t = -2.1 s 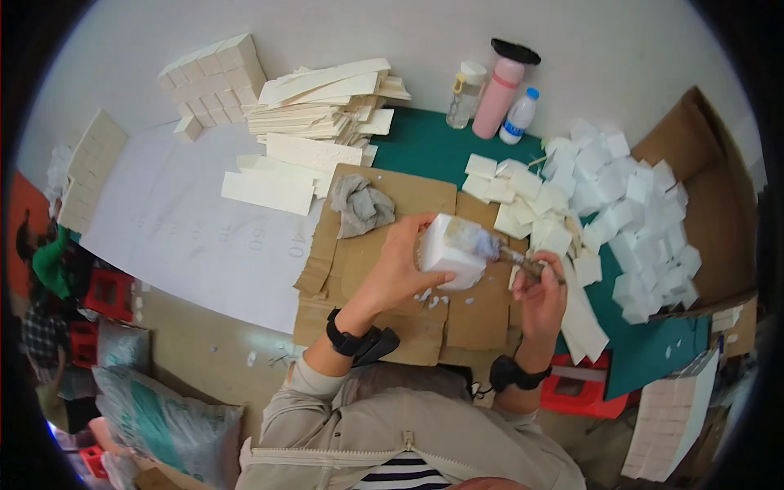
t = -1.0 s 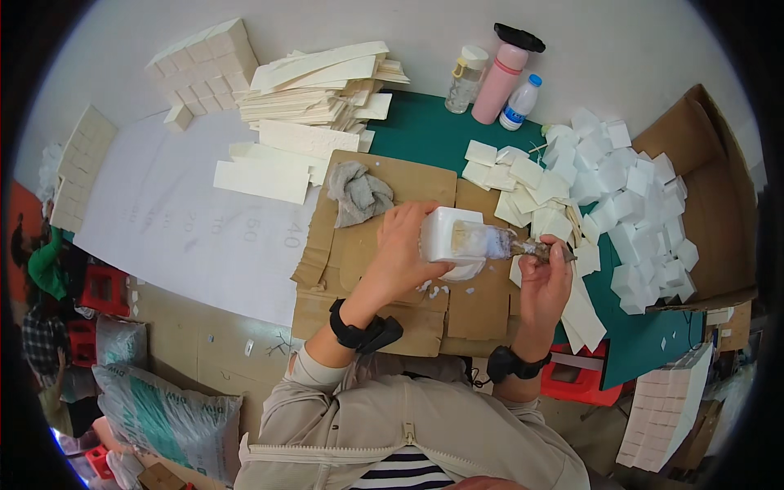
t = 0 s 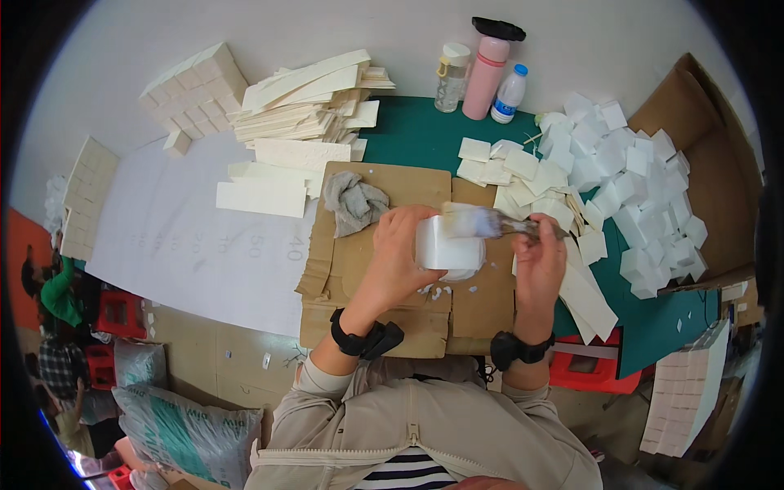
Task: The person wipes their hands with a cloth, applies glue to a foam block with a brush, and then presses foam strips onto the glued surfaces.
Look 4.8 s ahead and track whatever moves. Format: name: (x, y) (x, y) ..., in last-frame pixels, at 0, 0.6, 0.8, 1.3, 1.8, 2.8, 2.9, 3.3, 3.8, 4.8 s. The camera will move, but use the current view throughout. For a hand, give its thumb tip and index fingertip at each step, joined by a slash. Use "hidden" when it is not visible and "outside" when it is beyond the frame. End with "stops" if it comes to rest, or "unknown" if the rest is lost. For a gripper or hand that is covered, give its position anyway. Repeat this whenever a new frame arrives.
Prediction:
white foam block: (447, 244) (437, 233) (437, 232) (442, 243) (437, 234) (430, 241) (427, 240) (424, 230) (412, 226) (422, 236)
glue brush: (501, 224) (511, 242) (514, 246) (516, 231) (516, 242) (507, 241) (506, 241) (525, 235) (493, 249) (528, 231)
left hand: (438, 268)/(433, 214) (432, 263)/(417, 206) (431, 262)/(416, 207) (435, 270)/(429, 215) (432, 265)/(415, 211) (423, 264)/(421, 210) (420, 264)/(421, 211) (416, 260)/(407, 208) (409, 258)/(390, 204) (416, 266)/(401, 210)
right hand: (549, 222)/(539, 217) (553, 238)/(544, 233) (557, 242)/(548, 237) (558, 232)/(549, 228) (554, 239)/(545, 235) (549, 234)/(540, 231) (548, 233)/(540, 230) (562, 237)/(554, 231) (520, 241)/(514, 239) (567, 230)/(554, 225)

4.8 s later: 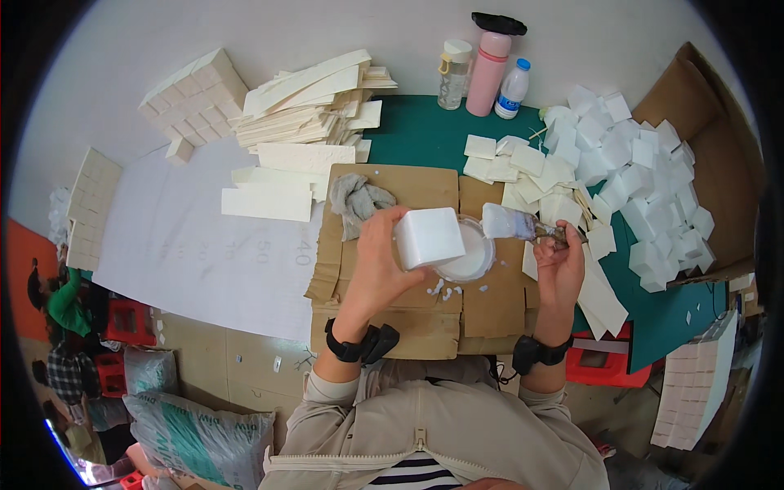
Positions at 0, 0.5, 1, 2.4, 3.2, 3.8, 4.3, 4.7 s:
white foam block: (429, 238) (453, 246) hidden (444, 243) (433, 230) (431, 235) stops
glue brush: (535, 228) (501, 224) (495, 235) (534, 225) (518, 245) (489, 253) stops
left hand: (423, 267)/(406, 212) (444, 274)/(433, 216) unknown
right hand: (574, 225)/(561, 220) (550, 213)/(538, 210) (549, 221)/(538, 218) (570, 220)/(560, 217) (550, 241)/(542, 236) (567, 284)/(582, 252) (581, 289)/(596, 256) (580, 285)/(597, 253)

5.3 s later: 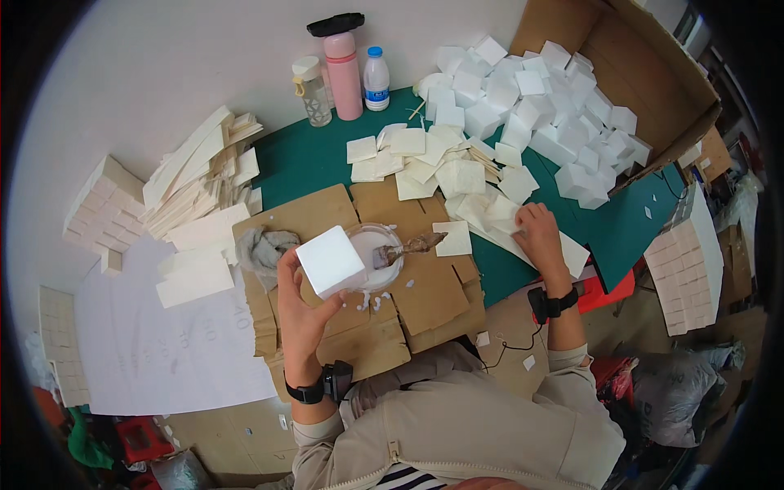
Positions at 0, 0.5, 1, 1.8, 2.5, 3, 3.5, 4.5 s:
long textured cream strip: hidden (521, 237) (516, 226) (530, 187) (518, 207) (512, 217) (524, 226) (526, 222)
long cream strip: (527, 230) (537, 224) (524, 181) (502, 112) stops
small cream square sheet: (502, 214) (505, 202) hidden hidden hidden hidden (467, 208) (473, 215)
right hand: (516, 237)/(522, 220) (524, 232)/(527, 221) (520, 227)/(517, 215) (534, 196)/(530, 183) (521, 218)/(516, 197) (479, 235)/(476, 205) (476, 232)/(473, 218) (548, 175)/(554, 153)

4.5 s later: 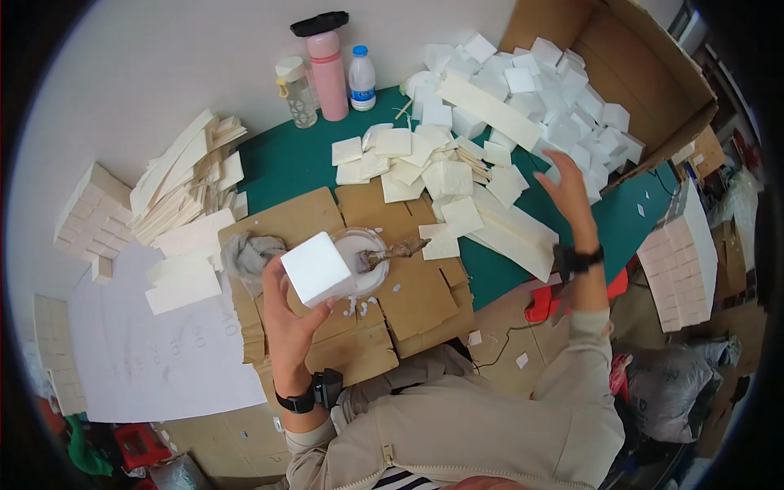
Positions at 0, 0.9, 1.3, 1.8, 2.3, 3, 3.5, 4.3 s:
long textured cream strip: (514, 224) (514, 224) (514, 224) (514, 224) (512, 224) (509, 228) (507, 236) (526, 199)
long cream strip: (491, 110) (550, 311) hidden hidden hidden hidden hidden hidden
right hand: (541, 175)/(547, 153) (580, 298)/(580, 282) (475, 235)/(464, 211) (458, 250)/(445, 230) (495, 214)/(496, 198) (503, 236)/(504, 206) (496, 241)/(500, 215) (530, 215)/(528, 208)

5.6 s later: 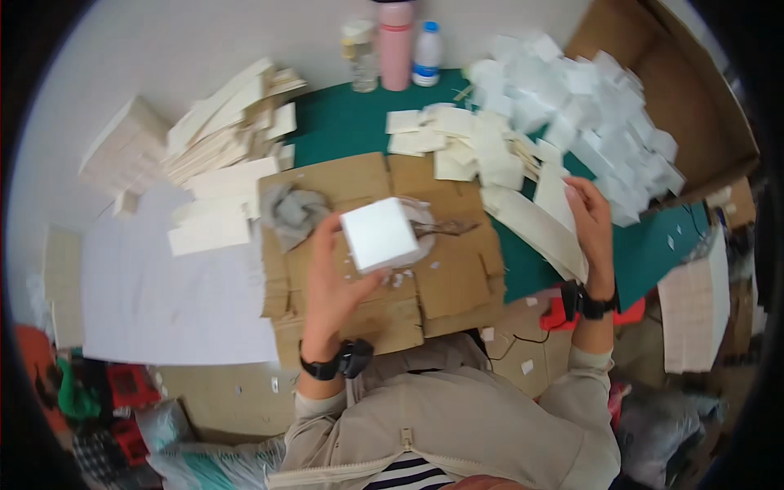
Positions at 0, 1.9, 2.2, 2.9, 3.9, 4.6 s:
white foam block: (380, 234) (390, 245) (389, 246) (386, 247) (391, 246) (388, 239)
long textured cream strip: (557, 206) (434, 235) (435, 235) (426, 240) (430, 242) (421, 233)
right hand: (568, 190)/(563, 183) (424, 215)/(433, 208) (424, 217)/(433, 208) (424, 263)/(412, 242) (423, 274)/(414, 249) (425, 261)/(412, 243)

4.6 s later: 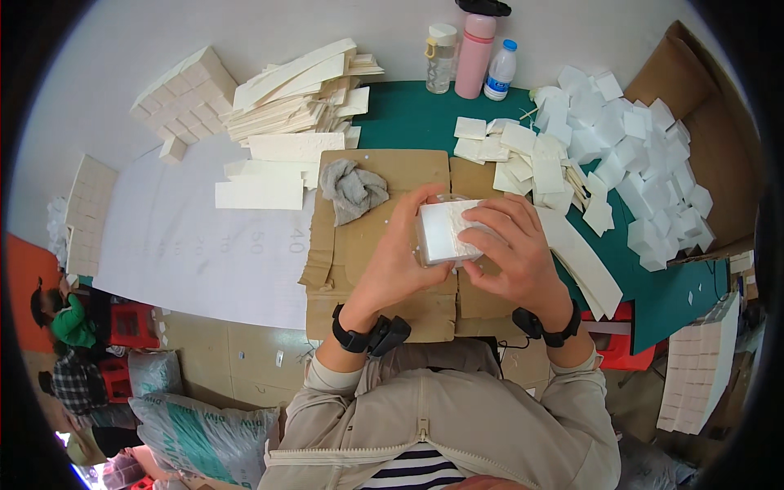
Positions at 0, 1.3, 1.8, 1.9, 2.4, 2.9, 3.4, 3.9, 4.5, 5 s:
white foam block: (450, 232) (434, 228) (426, 220) (425, 217) (420, 209) (426, 210) (434, 212) (435, 212) (435, 215) (443, 205)
long textured cream strip: (486, 230) (477, 230) (470, 225) (468, 223) (465, 242) (465, 251) (461, 257) (459, 261) (461, 265) (490, 235)
left hand: (450, 268)/(439, 189) (436, 258)/(423, 208) (418, 235)/(402, 195) (415, 231)/(400, 191) (392, 201)/(409, 179) (390, 195)/(413, 181) (398, 194)/(422, 184) (399, 194)/(424, 187) (402, 196)/(429, 189) (416, 195)/(442, 190)
right hand: (477, 260)/(473, 239) (488, 256)/(465, 221) (492, 259)/(460, 226) (496, 258)/(462, 227) (482, 254)/(459, 234) (469, 263)/(456, 235) (460, 266)/(452, 239) (454, 275)/(450, 244) (454, 279)/(451, 249) (480, 234)/(469, 208)

